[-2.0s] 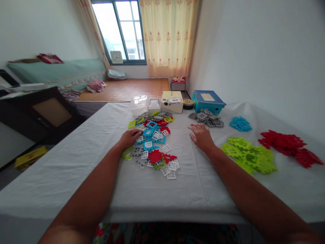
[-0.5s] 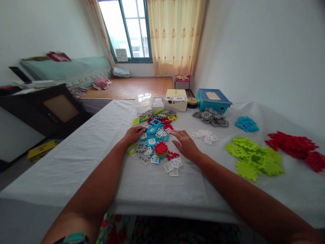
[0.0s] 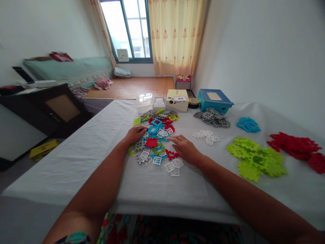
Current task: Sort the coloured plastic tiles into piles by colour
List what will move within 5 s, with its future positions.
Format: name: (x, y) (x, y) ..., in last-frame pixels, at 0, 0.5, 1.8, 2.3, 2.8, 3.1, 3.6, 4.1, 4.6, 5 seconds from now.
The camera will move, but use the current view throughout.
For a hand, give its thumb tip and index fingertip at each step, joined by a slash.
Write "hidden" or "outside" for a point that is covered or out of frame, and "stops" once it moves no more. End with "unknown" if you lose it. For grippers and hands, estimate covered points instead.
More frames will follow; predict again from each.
right hand: (172, 147)/(165, 143) (164, 156)/(163, 153) (175, 151)/(171, 146) (191, 133)/(190, 127) (177, 148)/(174, 147) (180, 151)/(175, 145) (189, 136)/(189, 134) (169, 153)/(167, 148) (196, 130)/(193, 128) (175, 152)/(174, 148)

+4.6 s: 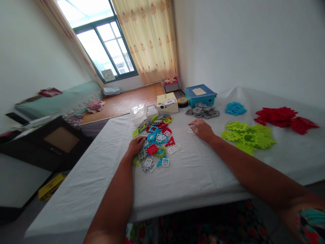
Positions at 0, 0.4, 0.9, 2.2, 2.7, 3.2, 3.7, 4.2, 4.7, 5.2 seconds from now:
white lattice tile: (172, 150) (172, 150) (172, 150) (172, 150) (172, 149) (192, 125) hidden hidden hidden hidden
white lattice tile: (177, 147) (177, 147) (181, 145) (191, 130) hidden hidden hidden hidden hidden hidden
white window tile: (148, 162) (148, 162) (148, 162) (148, 162) (148, 162) (148, 162) (148, 162) (148, 162) (148, 162) (154, 150)
right hand: (189, 127)/(187, 125) (176, 151)/(175, 148) (181, 151)/(178, 147) (191, 130)/(188, 128) (173, 154)/(171, 151) (190, 128)/(187, 124) (171, 160)/(166, 161) (185, 130)/(183, 126) (158, 174)/(150, 176) (155, 149)/(152, 150)

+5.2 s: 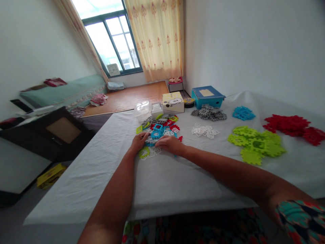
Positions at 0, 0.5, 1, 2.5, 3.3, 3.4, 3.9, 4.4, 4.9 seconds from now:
white window tile: (157, 148) (185, 125) hidden hidden hidden hidden hidden hidden hidden
white lattice tile: (168, 133) (168, 133) (168, 133) (179, 127) hidden hidden hidden hidden hidden
right hand: (159, 147)/(156, 148) (182, 124)/(181, 125) (174, 137)/(169, 133) (180, 127)/(177, 127) (169, 139)/(164, 137) (170, 140)/(166, 137) (186, 124)/(185, 123) (172, 140)/(168, 139) (171, 140)/(169, 140)

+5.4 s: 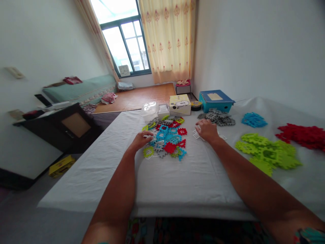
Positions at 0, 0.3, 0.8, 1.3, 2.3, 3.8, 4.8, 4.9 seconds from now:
white window tile: hidden (160, 135) (171, 146) (173, 145) (187, 129) hidden hidden hidden
white window tile: hidden hidden hidden hidden hidden (153, 134) (164, 139) (165, 139)
red square tile: (170, 148) (170, 148) (170, 148) (170, 148) (170, 148) (180, 141) stops
left hand: (154, 138)/(153, 136) (159, 136)/(158, 134) (163, 138)/(162, 137) (153, 141)/(152, 137) (162, 140)/(163, 139) (155, 135)/(155, 132) (162, 137)/(163, 137) (163, 138)/(164, 138)
right hand: (196, 126)/(196, 125) (175, 136)/(173, 132) (175, 139)/(173, 139) (173, 145)/(171, 143) (186, 130)/(185, 129) (178, 139)/(175, 136) (196, 126)/(198, 128) (192, 131)/(194, 128)

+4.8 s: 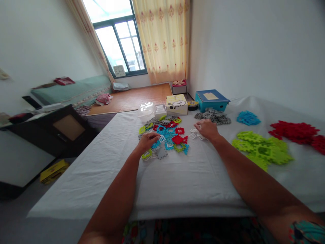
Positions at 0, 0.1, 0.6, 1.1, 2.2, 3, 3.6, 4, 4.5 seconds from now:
white window tile: (162, 139) (163, 139) (168, 141) (196, 128) hidden hidden hidden hidden hidden
gray square tile: (160, 152) (160, 152) (160, 152) (160, 152) (160, 152) (166, 147) (167, 146) stops
left hand: (160, 137)/(161, 138) (161, 138)/(161, 138) (165, 141)/(165, 140) (160, 141)/(162, 140) (164, 142)/(166, 140) (153, 146)/(155, 143) (151, 139)/(154, 138) stops
right hand: (193, 126)/(195, 127) (190, 131)/(191, 128) (177, 137)/(177, 135) (193, 126)/(193, 126) (177, 138)/(175, 138) (167, 150)/(163, 149) (166, 156)/(162, 155) (168, 158)/(167, 155) (188, 129)/(186, 129)

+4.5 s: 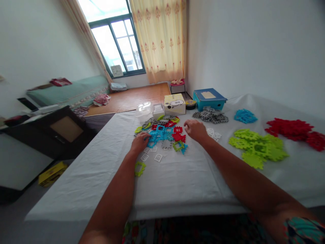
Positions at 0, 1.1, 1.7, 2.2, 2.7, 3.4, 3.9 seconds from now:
gray square tile: (167, 144) hidden hidden hidden (159, 147) (159, 154) (159, 154)
lime green frame tile: (178, 146) (175, 157) stops
right hand: (186, 129)/(184, 128) (166, 147)/(164, 141) (170, 150)/(164, 153) (165, 156)/(165, 152) (164, 156)/(161, 157) (174, 137)/(171, 136) (173, 140)/(171, 138)

